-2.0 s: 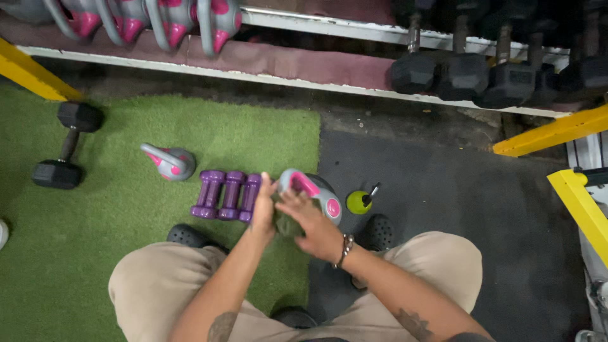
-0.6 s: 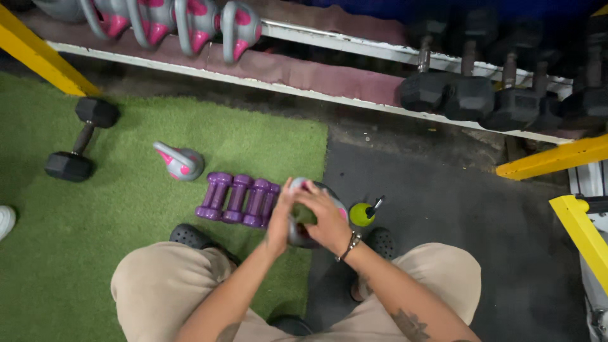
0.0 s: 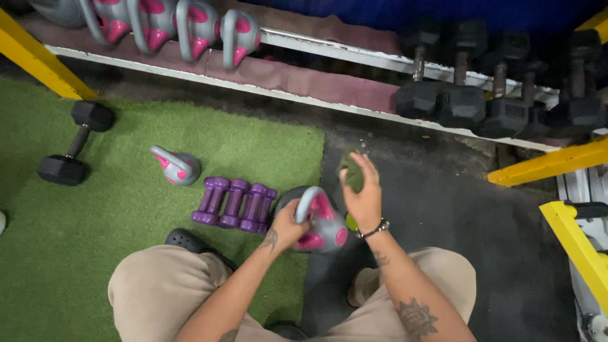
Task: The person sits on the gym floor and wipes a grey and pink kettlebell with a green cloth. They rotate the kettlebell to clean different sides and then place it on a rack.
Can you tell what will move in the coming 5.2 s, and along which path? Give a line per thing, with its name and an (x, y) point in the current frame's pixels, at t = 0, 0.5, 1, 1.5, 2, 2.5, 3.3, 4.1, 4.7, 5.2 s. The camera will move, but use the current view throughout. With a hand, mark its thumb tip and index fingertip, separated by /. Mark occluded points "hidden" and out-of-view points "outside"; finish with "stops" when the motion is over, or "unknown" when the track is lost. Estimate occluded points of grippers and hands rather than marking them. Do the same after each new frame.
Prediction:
grey and pink kettlebell: (318, 223) (309, 234) (304, 213) (303, 218) (309, 217) (304, 213) (310, 228) (308, 226) (309, 209) (309, 226)
green cloth: (351, 173) (308, 214) (329, 190) (315, 210) (339, 240) (309, 217) (312, 197) (305, 198) (319, 204) (309, 195)
left hand: (317, 228)/(311, 203) (317, 221)/(315, 219) (324, 212)/(325, 220) (294, 185)/(320, 197) (286, 179)/(313, 199) (281, 182)/(316, 193) (281, 183)/(316, 192) (281, 179)/(309, 191) (285, 180)/(320, 198) (285, 183)/(311, 200)
right hand: (344, 170)/(350, 155) (298, 227)/(293, 210) (320, 189)/(319, 177) (322, 227)/(312, 201) (325, 217)/(327, 216) (295, 236)/(299, 211) (304, 209)/(299, 190) (301, 209)/(299, 193) (308, 234)/(304, 220) (300, 198)/(301, 183)

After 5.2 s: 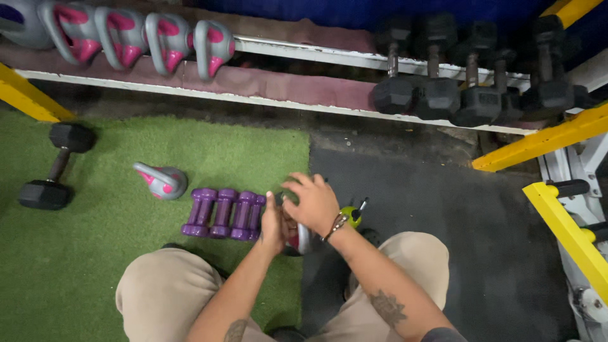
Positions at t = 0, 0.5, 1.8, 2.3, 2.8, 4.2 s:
grey and pink kettlebell: (296, 228) (296, 215) (303, 225) (303, 220) (297, 217) (306, 212)
green cloth: (293, 197) (319, 181) (294, 193) (305, 205) (315, 229) (286, 218)
left hand: (268, 187)/(297, 201) (326, 212)/(306, 182) (307, 191)/(283, 177) (317, 209)/(302, 183) (327, 250)/(298, 207) (308, 228)/(279, 196)
right hand: (284, 201)/(284, 186) (330, 172)/(326, 152) (311, 203)/(311, 182) (328, 204)/(315, 176) (317, 199)/(313, 180) (307, 195)/(306, 184)

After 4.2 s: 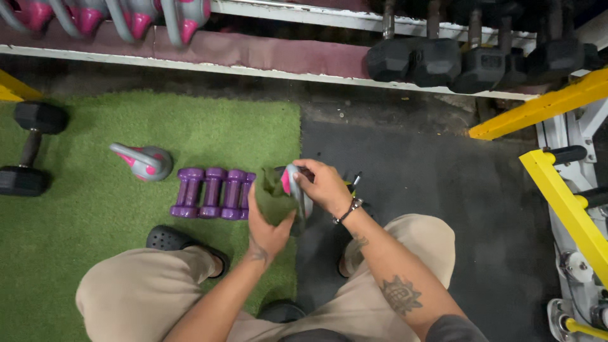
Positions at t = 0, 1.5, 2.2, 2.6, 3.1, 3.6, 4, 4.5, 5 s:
grey and pink kettlebell: (295, 192) (283, 193) (278, 193) (285, 198) (281, 193) (286, 195) (290, 197) (278, 189) (283, 195)
green cloth: (274, 199) (300, 180) (294, 197) (299, 164) (307, 205) (327, 227) (344, 171) (284, 209) (289, 225)
left hand: (297, 209)/(265, 176) (295, 196)/(298, 187) (283, 197)/(295, 190) (295, 209)/(297, 180) (293, 197)/(297, 177) (304, 189)/(300, 182) (306, 202)/(296, 186) (268, 178)/(261, 182) (291, 182)/(279, 179)
right hand: (295, 174)/(294, 162) (283, 190)/(288, 165) (281, 208)/(290, 170) (289, 168)/(291, 148) (312, 221)/(291, 184) (344, 233)/(310, 222) (340, 160)/(337, 139) (281, 234)/(273, 196) (288, 232)/(274, 221)

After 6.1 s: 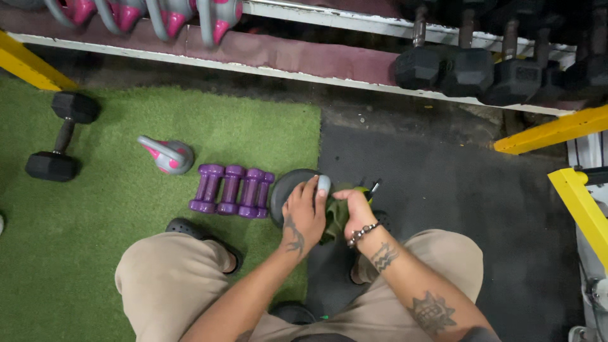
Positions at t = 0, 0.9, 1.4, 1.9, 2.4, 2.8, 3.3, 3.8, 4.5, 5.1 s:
grey and pink kettlebell: (313, 201) (313, 203) (314, 210) (318, 206) (309, 204) (306, 196) (309, 186) (312, 189) (307, 188) (305, 188)
green cloth: (336, 214) (373, 168) (325, 196) (333, 180) (337, 208) (331, 199) (332, 200) (354, 175) (328, 195) (330, 182)
left hand: (320, 190)/(317, 177) (324, 193)/(319, 179) (328, 211)/(305, 170) (335, 217)/(310, 176) (313, 206)/(309, 174) (312, 205)/(298, 166) (317, 192)/(308, 168) (326, 194)/(317, 182) (321, 198)/(317, 181) (325, 194)/(318, 180)
right hand: (329, 195)/(326, 201) (380, 161)/(389, 156) (323, 206)/(311, 191) (333, 179)/(332, 169) (314, 200)/(311, 185) (308, 199)/(312, 186) (318, 186)/(323, 180) (358, 166)/(359, 149) (325, 211)/(328, 183) (327, 193)/(327, 164)

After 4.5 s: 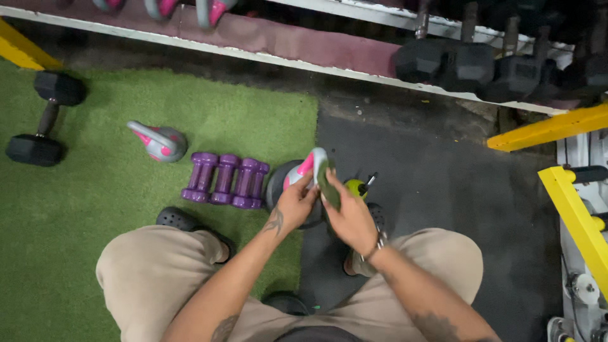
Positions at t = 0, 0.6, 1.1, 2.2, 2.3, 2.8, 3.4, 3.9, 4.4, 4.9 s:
grey and pink kettlebell: (305, 179) (304, 178) (304, 177) (304, 178) (304, 178) (300, 195) (300, 188) (297, 194) (295, 201) (294, 206)
green cloth: (328, 186) (330, 173) (332, 178) (329, 164) (328, 167) (320, 185) (305, 214) (339, 170) (307, 179) (321, 207)
left hand: (320, 188)/(315, 171) (324, 185)/(316, 170) (322, 179)/(316, 167) (324, 181)/(318, 169) (325, 181)/(319, 171) (312, 161)/(304, 171) (283, 159)/(290, 176) (289, 164)/(288, 180) (301, 170)/(288, 178) (307, 199)/(293, 188)
right hand: (325, 201)/(328, 174) (326, 184)/(328, 154) (329, 192)/(328, 159) (326, 173)/(325, 143) (327, 181)/(325, 147) (324, 200)/(309, 170) (328, 233)/(296, 216) (339, 176)/(340, 151) (308, 199)/(306, 161) (310, 206)/(301, 175)

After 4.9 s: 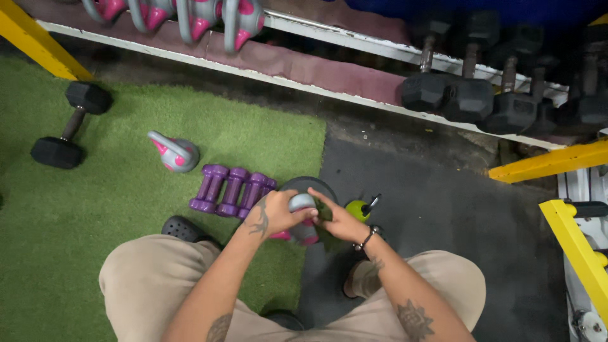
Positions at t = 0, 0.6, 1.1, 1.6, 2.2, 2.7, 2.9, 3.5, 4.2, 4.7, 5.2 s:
grey and pink kettlebell: (301, 220) (298, 214) (295, 214) (297, 214) (297, 213) (300, 215) (301, 218) (299, 215) (305, 207) (298, 222) (300, 218)
green cloth: (326, 224) (316, 198) (315, 199) (319, 200) (319, 202) (322, 205) (325, 203) (320, 202) (323, 197) (315, 206) (318, 203)
left hand: (315, 214)/(301, 203) (307, 188)/(291, 189) (299, 184)/(284, 188) (311, 192)/(293, 190) (308, 189)/(293, 190) (309, 193)/(292, 188) (318, 200)/(303, 193) (309, 190)/(293, 189) (314, 219)/(308, 207) (306, 247)/(295, 246) (302, 249)/(296, 244)
right hand: (316, 222)/(309, 192) (317, 215)/(308, 182) (318, 214)/(309, 180) (322, 219)/(310, 184) (321, 215)/(312, 181) (326, 218)/(313, 187) (331, 220)/(317, 189) (323, 217)/(313, 185) (322, 202)/(310, 187) (308, 208)/(302, 196) (314, 189)/(311, 187)

